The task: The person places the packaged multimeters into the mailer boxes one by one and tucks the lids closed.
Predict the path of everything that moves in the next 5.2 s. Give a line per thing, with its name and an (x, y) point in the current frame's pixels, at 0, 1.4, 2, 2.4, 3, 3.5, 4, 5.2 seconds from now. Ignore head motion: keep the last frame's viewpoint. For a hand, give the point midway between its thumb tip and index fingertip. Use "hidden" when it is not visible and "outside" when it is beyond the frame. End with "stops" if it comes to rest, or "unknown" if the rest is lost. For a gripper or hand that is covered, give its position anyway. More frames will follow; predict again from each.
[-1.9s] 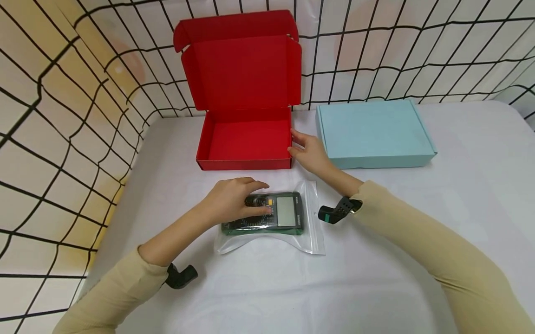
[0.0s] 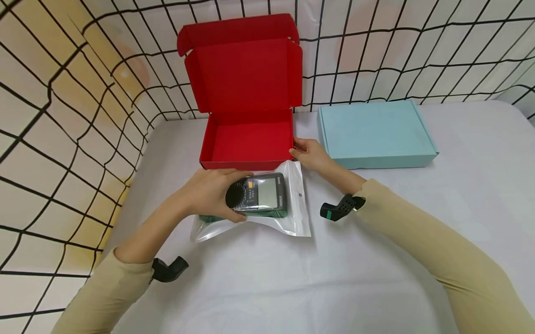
multimeter in plastic bag: (249, 198) (241, 134) (249, 131) (251, 136) (252, 139) (251, 140) (243, 142) (243, 142)
red mailer box: (248, 131) (248, 131) (248, 131) (248, 131) (248, 131) (248, 131) (248, 131) (246, 110)
left hand: (254, 198) (239, 135) (251, 130) (253, 135) (255, 139) (254, 140) (221, 98) (205, 84)
right hand: (295, 144) (295, 145) (296, 146) (295, 147) (295, 146) (295, 146) (295, 128) (292, 94)

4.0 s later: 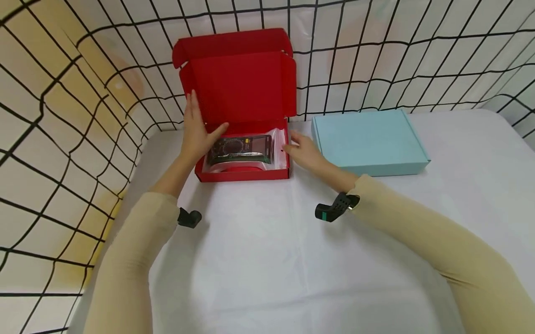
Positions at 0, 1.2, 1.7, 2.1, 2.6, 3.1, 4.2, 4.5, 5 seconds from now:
red mailer box: (242, 121) (241, 120) (241, 121) (239, 130) (241, 148) (243, 152) stops
left hand: (216, 108) (200, 95) (184, 98) (181, 103) (201, 132) (204, 147) (201, 170) stops
right hand: (290, 137) (286, 104) (291, 110) (298, 102) (286, 132) (288, 146) (293, 171) (291, 178) (292, 180)

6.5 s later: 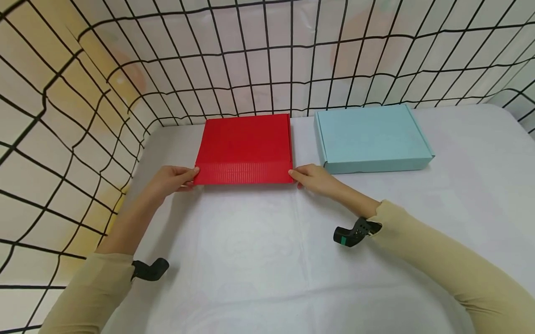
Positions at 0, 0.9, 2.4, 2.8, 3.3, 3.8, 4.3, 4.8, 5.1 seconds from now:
left hand: (203, 173) (207, 149) stops
right hand: (294, 177) (280, 157) unknown

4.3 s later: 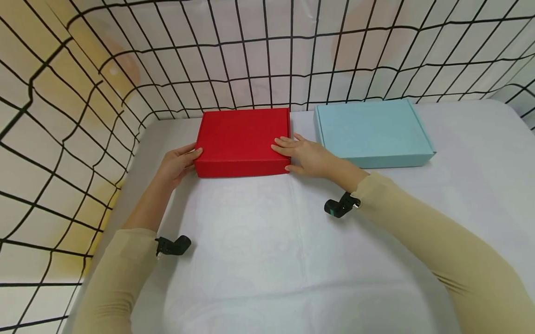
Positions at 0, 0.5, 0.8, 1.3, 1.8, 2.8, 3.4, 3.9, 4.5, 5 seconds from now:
left hand: (204, 146) (204, 147) (204, 147) (204, 147) (204, 147) (204, 146) (205, 147) (209, 160) (205, 162) (207, 158)
right hand: (282, 159) (283, 160) (284, 160) (284, 159) (283, 159) (280, 152) (289, 141) stops

